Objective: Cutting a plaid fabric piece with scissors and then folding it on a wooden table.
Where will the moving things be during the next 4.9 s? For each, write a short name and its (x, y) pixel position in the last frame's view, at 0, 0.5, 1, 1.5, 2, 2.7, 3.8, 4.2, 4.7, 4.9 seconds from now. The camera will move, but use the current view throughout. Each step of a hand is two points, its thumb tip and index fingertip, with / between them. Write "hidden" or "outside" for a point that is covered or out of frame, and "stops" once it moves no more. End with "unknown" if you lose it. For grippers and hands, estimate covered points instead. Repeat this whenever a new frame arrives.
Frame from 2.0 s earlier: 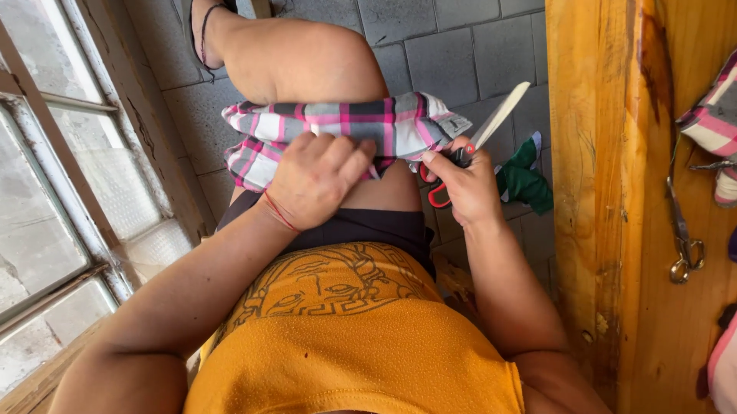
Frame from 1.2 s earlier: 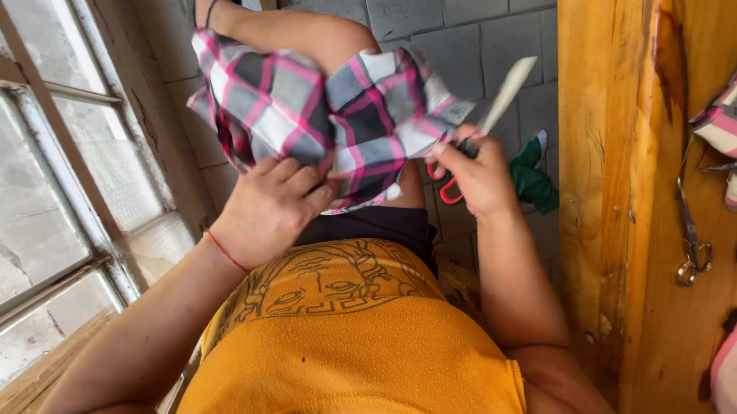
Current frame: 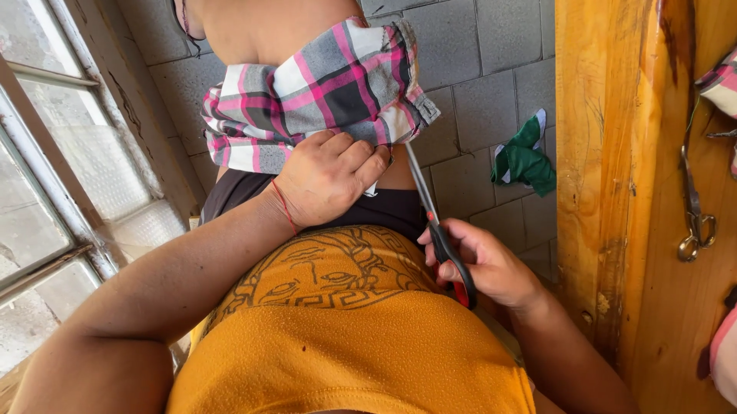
pink, grey and white plaid fabric: (317, 98) (311, 100) (306, 102) (301, 102) (297, 102) (294, 106) (291, 110) (291, 113) (291, 117) (291, 119)
scissors with red and black handles: (432, 219) (425, 213) (416, 200) (414, 199) (412, 196) (410, 193) (404, 181) (403, 178) stops
left hand: (379, 162)/(382, 155) (385, 170)/(386, 165) (389, 178)/(388, 174) (388, 182)/(387, 177) (384, 188)/(389, 178) (383, 192)/(387, 185) (381, 202)/(383, 195) (380, 204)/(382, 199) (378, 206)/(378, 203) (378, 209)/(377, 205)
right hand: (436, 276)/(421, 244) (440, 262)/(415, 240) (422, 246)/(407, 228) (424, 245)/(407, 227) (416, 242)/(407, 226) (413, 238)/(404, 223) (407, 227)/(400, 214) (403, 224)/(400, 211) (401, 220)/(398, 207) (402, 217)/(396, 205)

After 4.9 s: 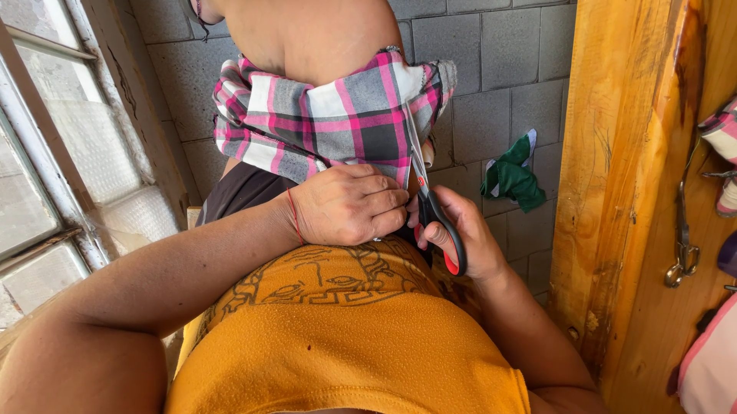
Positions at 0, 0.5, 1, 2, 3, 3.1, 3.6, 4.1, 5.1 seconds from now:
pink, grey and white plaid fabric: (328, 121) (327, 120) (324, 120) (323, 119) (321, 123) (321, 123) (316, 118) (335, 144) (337, 159)
scissors with red and black handles: (423, 183) (422, 182) (420, 178) (419, 174) (419, 169) (420, 169) (418, 166) (414, 176) (424, 215)
left hand: (408, 218)/(403, 213) (405, 217)/(402, 211) (402, 220)/(401, 210) (392, 228)/(398, 210) (393, 223)/(390, 211) (392, 221)/(388, 210) (394, 234)/(392, 199) (383, 71)/(368, 80) (368, 125)/(369, 124)
right hand: (423, 226)/(412, 213) (422, 224)/(411, 208) (421, 222)/(412, 209) (419, 219)/(409, 208) (419, 215)/(409, 199) (419, 216)/(410, 199) (416, 214)/(411, 195) (412, 231)/(407, 203) (431, 267)/(422, 235)

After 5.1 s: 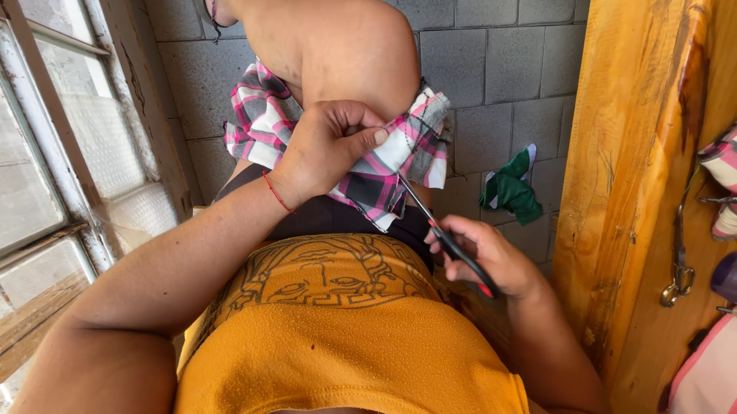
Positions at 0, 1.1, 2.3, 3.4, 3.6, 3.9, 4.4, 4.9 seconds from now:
pink, grey and white plaid fabric: (351, 167) (301, 134) (301, 133) (293, 132) (294, 130) (292, 128) (286, 122) (286, 128)
scissors with red and black handles: (434, 225) (514, 122) (513, 119) (439, 240) (437, 238) (426, 235) (427, 227) (425, 225)
left hand: (384, 136)/(385, 135) (401, 159)/(433, 135) (405, 171)/(403, 175) (394, 115)/(398, 139) (393, 120)/(399, 141) (398, 127)/(405, 143) (388, 166)/(392, 143) (393, 161)/(388, 134)
right hand: (441, 276)/(430, 245) (463, 160)/(483, 141) (464, 158)/(484, 142) (460, 299)/(434, 268) (451, 297)/(430, 264) (436, 291)/(422, 255) (432, 283)/(418, 248) (430, 285)/(416, 246)

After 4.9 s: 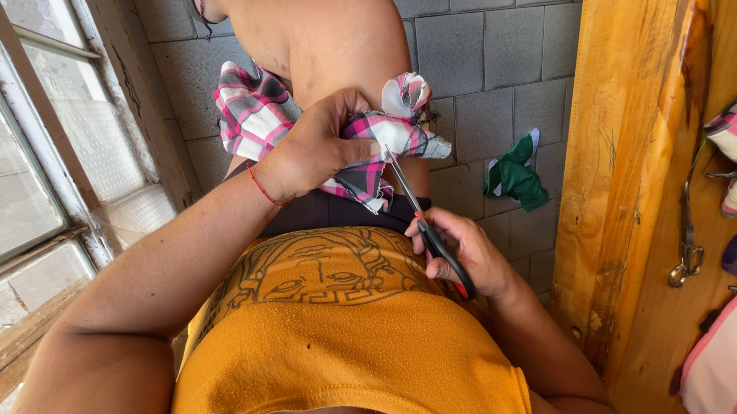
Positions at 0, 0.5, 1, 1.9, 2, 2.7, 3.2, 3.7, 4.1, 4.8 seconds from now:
pink, grey and white plaid fabric: (274, 122) (275, 121) (275, 124) (274, 125) (272, 126) (275, 128) (275, 130) (274, 129) (275, 130) (312, 192)
scissors with red and black handles: (419, 215) (418, 213) (409, 203) (407, 202) (406, 202) (404, 199) (399, 194) (394, 191) (397, 188) (452, 180)
left hand: (385, 151)/(378, 124) (386, 154)/(381, 110) (384, 161)/(374, 105) (384, 163)/(376, 160) (382, 161)/(374, 159) (383, 171)/(378, 166) (376, 182)/(376, 171) (371, 183)/(371, 173) (370, 183)/(376, 169) (310, 151)/(297, 152)
right hand: (425, 276)/(412, 237) (421, 271)/(411, 232) (402, 262)/(404, 225) (402, 258)/(401, 224) (400, 257)/(401, 224) (400, 254)/(399, 222) (396, 250)/(394, 219) (394, 244)/(392, 216) (398, 243)/(392, 217) (436, 241)/(463, 189)

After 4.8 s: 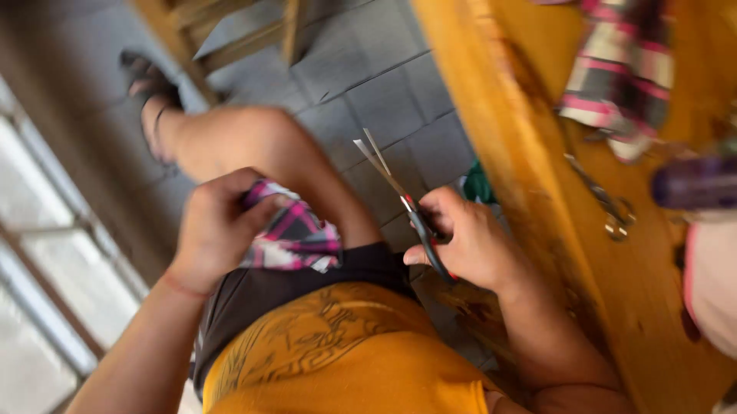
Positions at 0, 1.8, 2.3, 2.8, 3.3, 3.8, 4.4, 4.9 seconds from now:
pink, grey and white plaid fabric: (290, 232) outside (338, 46) outside (337, 110) (324, 184) (321, 147) (302, 120)
scissors with red and black handles: (409, 204) (673, 186) stops
right hand: (406, 259)/(424, 210) outside outside outside (534, 176)/(549, 168) (466, 234)/(462, 224) (449, 188)/(437, 175) (526, 87)/(543, 65)

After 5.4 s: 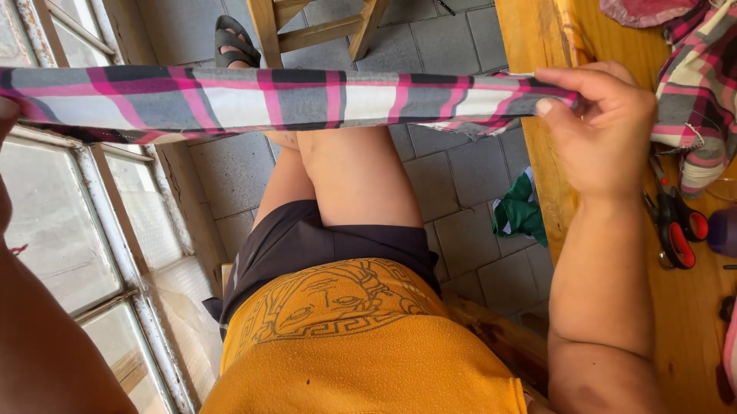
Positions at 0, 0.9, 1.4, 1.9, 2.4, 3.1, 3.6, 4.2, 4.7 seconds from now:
pink, grey and white plaid fabric: (294, 101) (333, 162) (319, 159) (344, 142) (324, 149) (327, 141) (332, 142) stops
right hand: (539, 100)/(543, 68) (462, 128)/(461, 123) (484, 112)/(488, 109) (497, 89)/(498, 88) (391, 203)/(395, 174) (420, 166)/(413, 163) (438, 150)/(435, 157) (415, 179)/(415, 167) (424, 165)/(424, 163)

